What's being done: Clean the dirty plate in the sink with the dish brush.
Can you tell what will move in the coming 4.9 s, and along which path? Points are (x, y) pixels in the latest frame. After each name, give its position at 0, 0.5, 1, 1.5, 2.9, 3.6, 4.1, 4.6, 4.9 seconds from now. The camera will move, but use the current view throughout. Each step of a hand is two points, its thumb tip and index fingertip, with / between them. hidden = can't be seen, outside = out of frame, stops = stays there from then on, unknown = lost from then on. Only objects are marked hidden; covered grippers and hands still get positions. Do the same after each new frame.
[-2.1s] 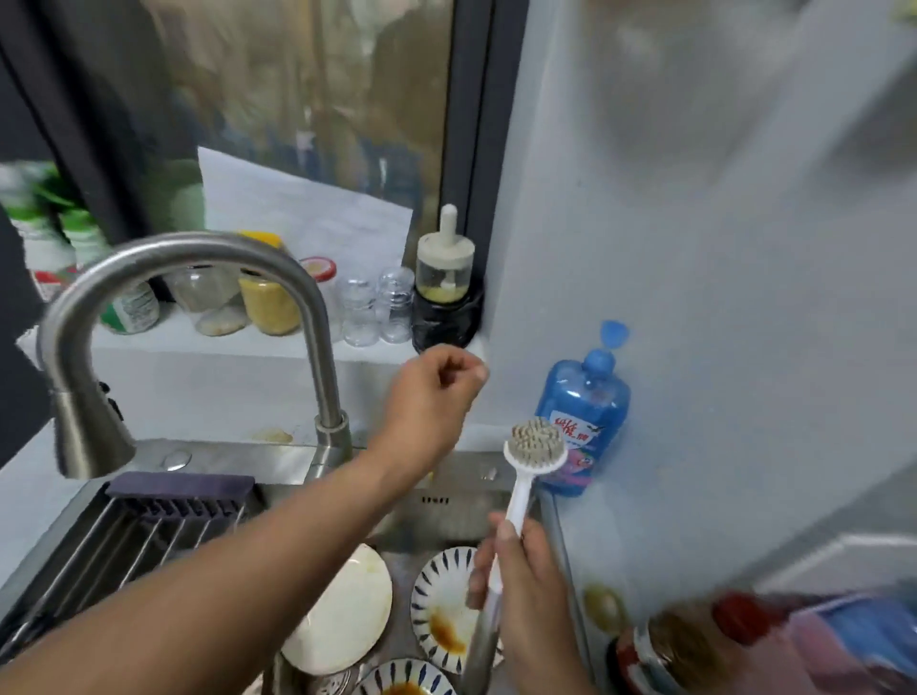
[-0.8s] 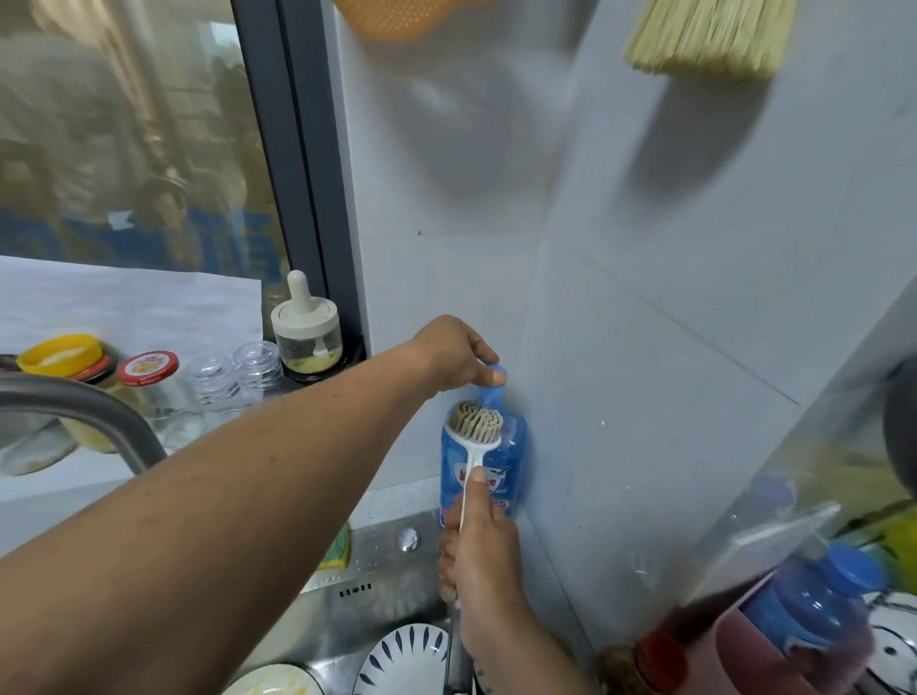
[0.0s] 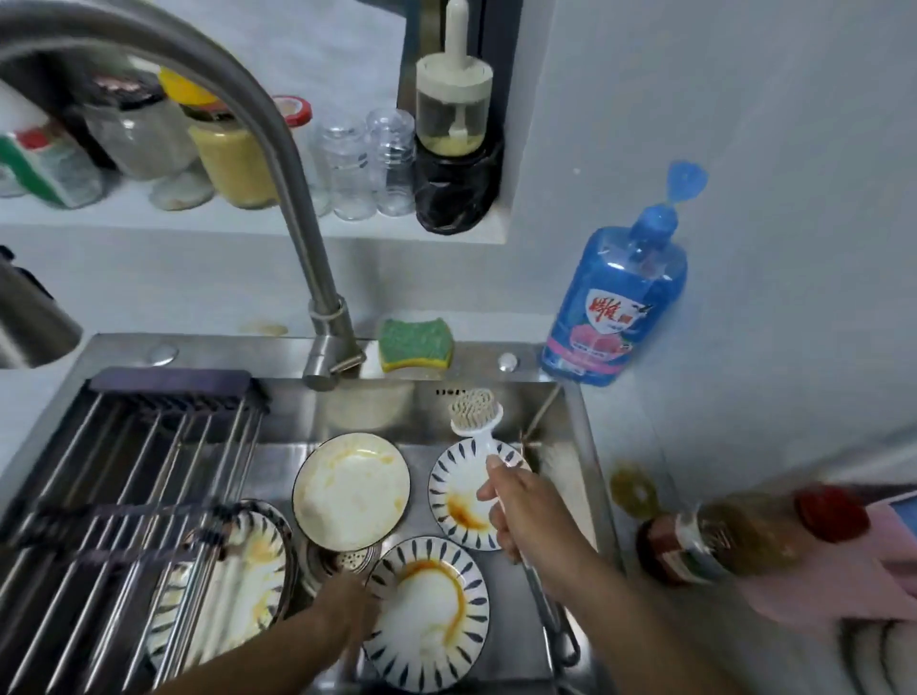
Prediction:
white dish brush: (490, 453) (432, 527) (425, 508) (335, 515) (386, 553) (395, 496) (270, 573) (342, 466) (327, 479)
small blue-striped plate: (426, 613) (421, 614) (375, 562) (248, 572) (77, 609) (102, 612) outside outside outside
left hand: (367, 596)/(372, 601) (377, 642)/(391, 614) (342, 603)/(374, 576) (309, 602)/(354, 533) (225, 496)/(306, 493) (286, 585)/(302, 513) (147, 599)/(311, 527) (251, 555)/(317, 538) (243, 567)/(312, 551)
right hand: (491, 457)/(481, 498) (438, 532)/(446, 558) (450, 518)/(448, 518) (335, 528)/(321, 492) (405, 552)/(372, 517) (418, 505)/(384, 481) (275, 588)/(262, 533) (394, 498)/(318, 450) (381, 496)/(305, 455)

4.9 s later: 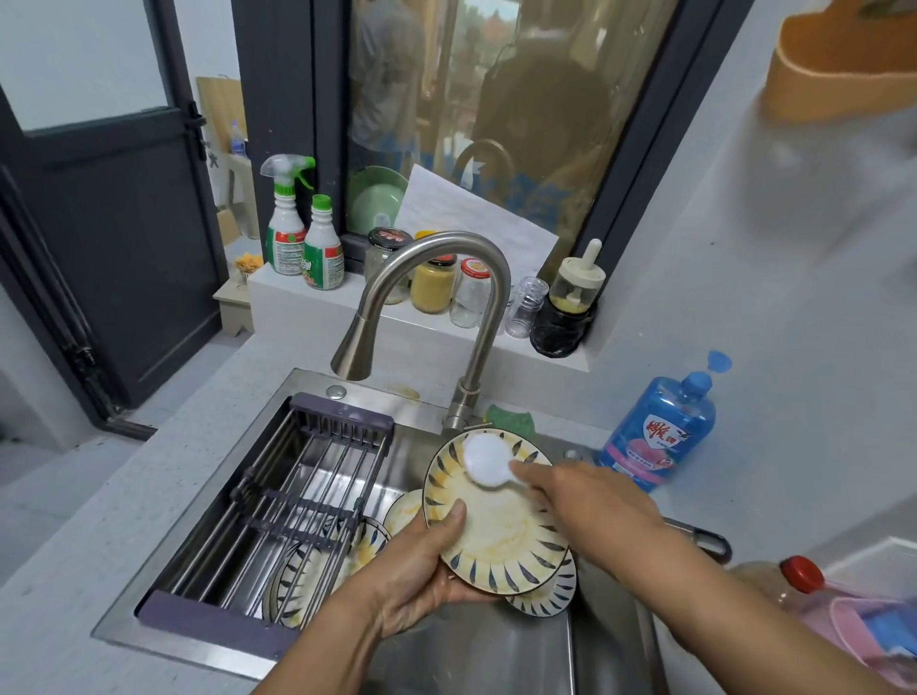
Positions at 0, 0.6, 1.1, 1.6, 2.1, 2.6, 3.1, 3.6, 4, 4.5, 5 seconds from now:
white dish brush: (516, 474) (509, 506) (558, 462) (560, 452) (489, 490) (490, 481) (506, 460) (558, 432) (520, 446) (532, 435) (527, 466)
small blue-striped plate: (496, 510) (482, 497) (476, 479) (494, 476) (466, 509) (470, 508) (455, 500) (466, 470) (470, 511) (444, 485) (415, 466)
left hand: (470, 509)/(490, 519) (436, 482)/(474, 492) (422, 462)/(465, 485) (499, 547)/(520, 489) (460, 525)/(457, 480) (462, 533)/(462, 490) (457, 519)/(445, 472) (452, 497)/(454, 456) (467, 517)/(469, 472) (443, 497)/(424, 460) (399, 465)/(408, 449)
right hand: (547, 488)/(503, 459) (519, 513)/(496, 485) (528, 475)/(526, 482) (534, 461)/(526, 478) (499, 502)/(477, 467) (497, 484)/(477, 461) (511, 465)/(492, 440) (511, 464)/(515, 418) (496, 479)/(471, 411) (537, 437)/(514, 422) (529, 469)/(507, 454)

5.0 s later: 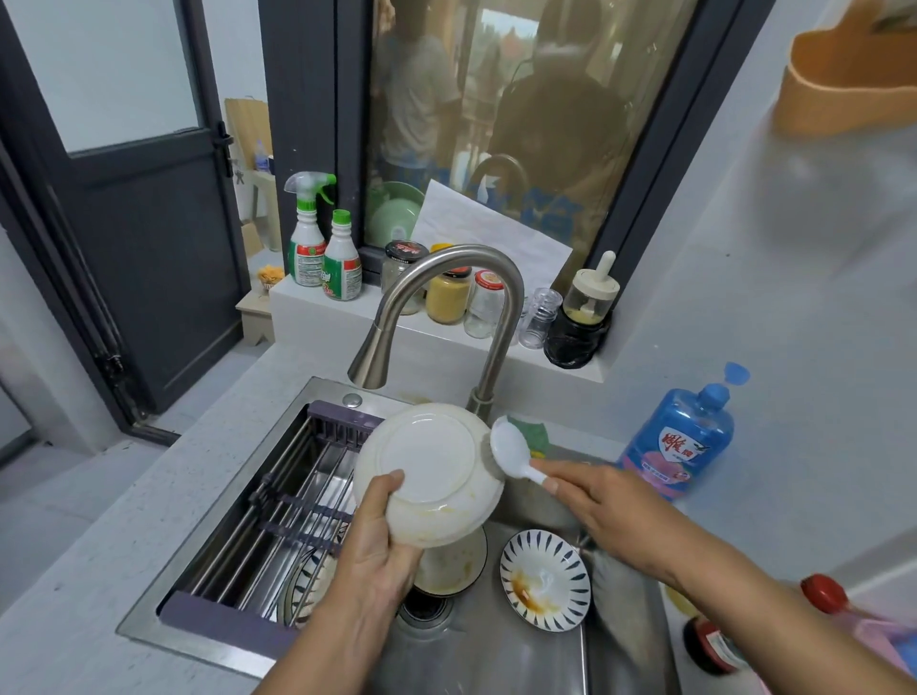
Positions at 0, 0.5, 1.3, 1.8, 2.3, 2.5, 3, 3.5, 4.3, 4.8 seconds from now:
white dish brush: (539, 476) (544, 451) (550, 465) (558, 471) (501, 533) (552, 490) (525, 505) (512, 514) (527, 524) (519, 546)
small blue-striped plate: (428, 474) (484, 517) (437, 474) (437, 483) (425, 482) (428, 481) (455, 492) (470, 504) (470, 547) (444, 537)
left hand: (413, 472)/(421, 457) (468, 526)/(467, 475) (426, 482)/(424, 458) (426, 486)/(430, 471) (421, 481)/(434, 478) (425, 481)/(425, 470) (447, 479)/(447, 462) (459, 498)/(462, 478) (489, 576)/(512, 546) (472, 565)/(488, 545)
right hand: (541, 479)/(519, 463) (515, 498)/(502, 428) (556, 468)/(530, 451) (564, 477)/(542, 459) (514, 542)/(485, 498) (558, 497)/(536, 464) (529, 504)/(511, 483) (519, 515)/(498, 489) (521, 527)/(505, 521) (520, 547)/(514, 557)

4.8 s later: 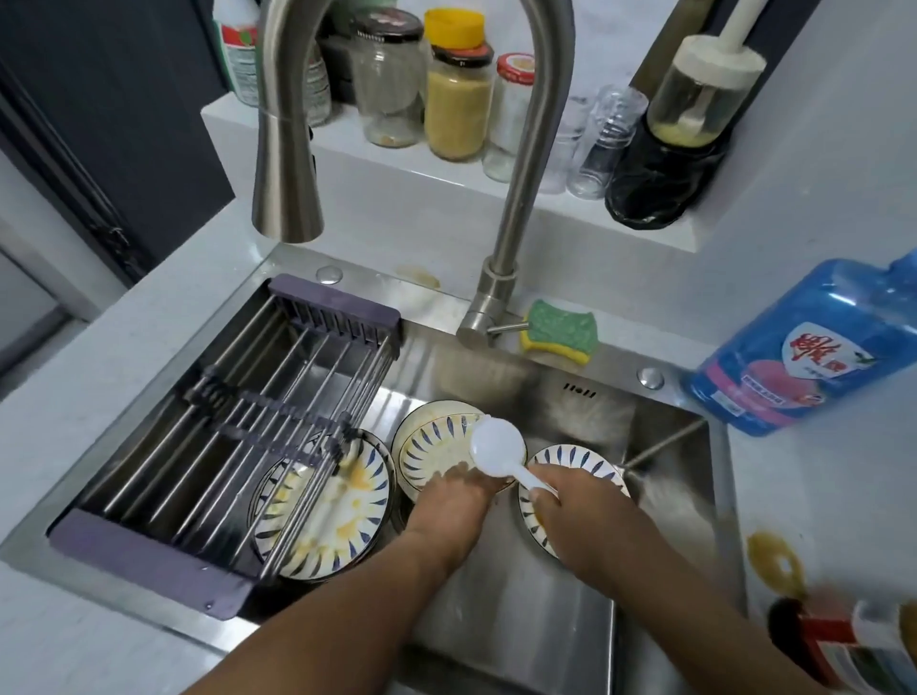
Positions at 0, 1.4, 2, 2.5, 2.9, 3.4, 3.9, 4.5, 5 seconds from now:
white dish brush: (536, 483) (576, 475) (623, 524) (569, 504) (512, 538) (481, 541) (582, 529) (561, 456) (489, 589)
small blue-striped plate: (444, 453) (426, 442) stops
small blue-striped plate: (570, 473) (567, 498) (585, 505) (544, 516) (457, 491) (464, 538) (451, 464) (502, 563) (461, 524)
left hand: (476, 492)/(500, 467) (533, 502)/(528, 515) (546, 540)/(551, 520) (480, 587)/(516, 523) (423, 571)/(481, 492) (428, 615)/(495, 530) (448, 483)/(466, 451) (459, 616)/(518, 517) (455, 499)/(507, 515)
right hand: (536, 485)/(528, 495) (576, 482)/(562, 477) (631, 530)/(613, 517) (593, 516)/(567, 490) (515, 551)/(504, 501) (486, 546)/(475, 497) (585, 542)/(571, 494) (568, 471)/(557, 420) (512, 591)/(474, 560)

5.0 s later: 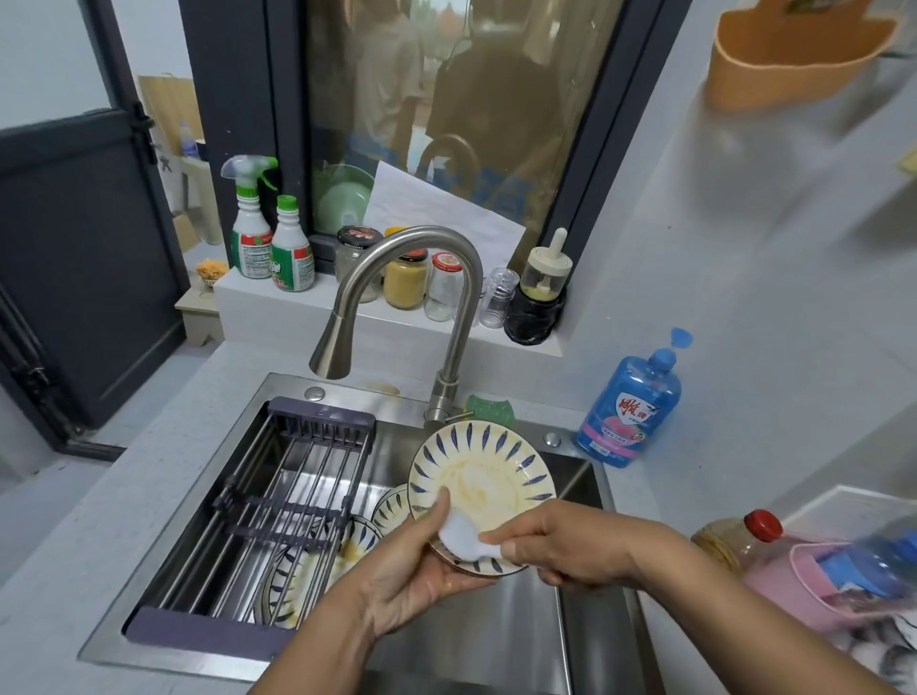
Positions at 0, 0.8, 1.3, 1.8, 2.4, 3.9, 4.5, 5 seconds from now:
white dish brush: (490, 549) (490, 481) (507, 530) (568, 448) (563, 443) (539, 428) (557, 415) (527, 414)
small blue-striped plate: (481, 496) (492, 513) (464, 465) (472, 470) (486, 465) (451, 466) (453, 454) (470, 481)
left hand: (467, 501)/(490, 515) (472, 564)/(483, 517) (433, 470)/(445, 472) (419, 467)/(459, 480) (476, 480)/(443, 425) (449, 490)/(433, 444) (445, 481)/(429, 432) (464, 490)/(457, 439)
right hand: (502, 543)/(479, 539) (502, 489)/(480, 457) (514, 529)/(498, 511) (523, 449)/(542, 458) (545, 454)/(533, 457) (543, 424)/(531, 428) (555, 415)/(553, 431) (503, 469)/(484, 412)

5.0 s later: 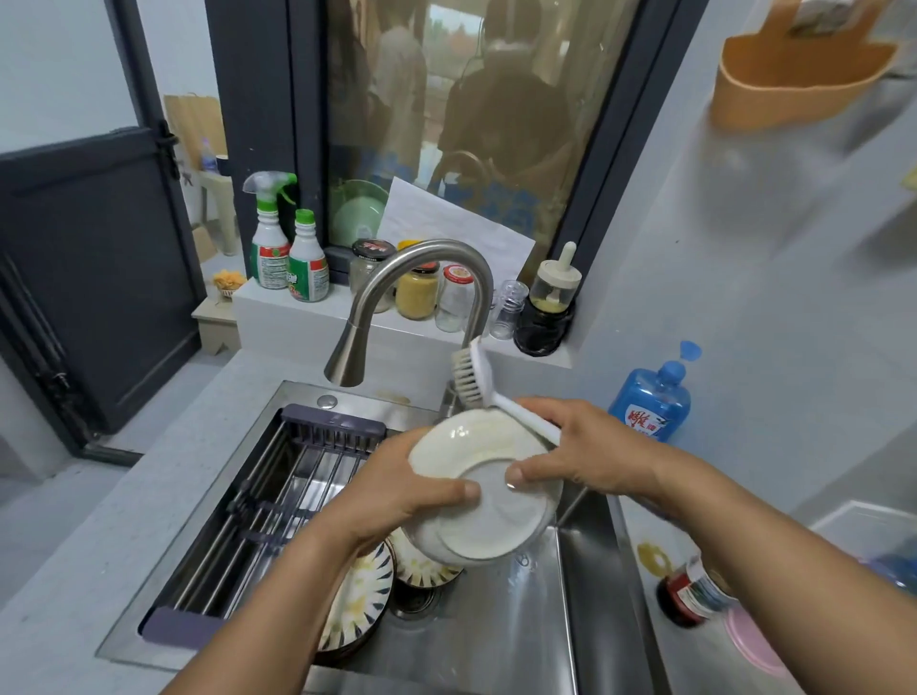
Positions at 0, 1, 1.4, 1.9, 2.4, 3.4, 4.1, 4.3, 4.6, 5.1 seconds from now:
white dish brush: (536, 423) (499, 497) (507, 487) (510, 470) (508, 452) (493, 476) (503, 522) (500, 528) (494, 535) (484, 543)
small blue-striped plate: (480, 487) (419, 459) (420, 457) (412, 457) (439, 466) (465, 508) (441, 533) (434, 535) stops
left hand: (474, 496)/(467, 447) (411, 451)/(416, 451) (412, 453)/(419, 453) (419, 457)/(413, 451) (426, 466)/(430, 449) (467, 528)/(463, 527) (456, 565)/(463, 558) (452, 569)/(459, 558) (448, 584)/(461, 555) (435, 580)/(443, 549)
right hand: (512, 476)/(494, 419) (504, 498)/(482, 473) (511, 492)/(496, 464) (511, 472)/(498, 452) (509, 454)/(511, 472) (497, 473)/(501, 498) (500, 521)/(501, 529) (496, 528)/(499, 537) (493, 542)/(493, 545) (489, 550)/(482, 557)

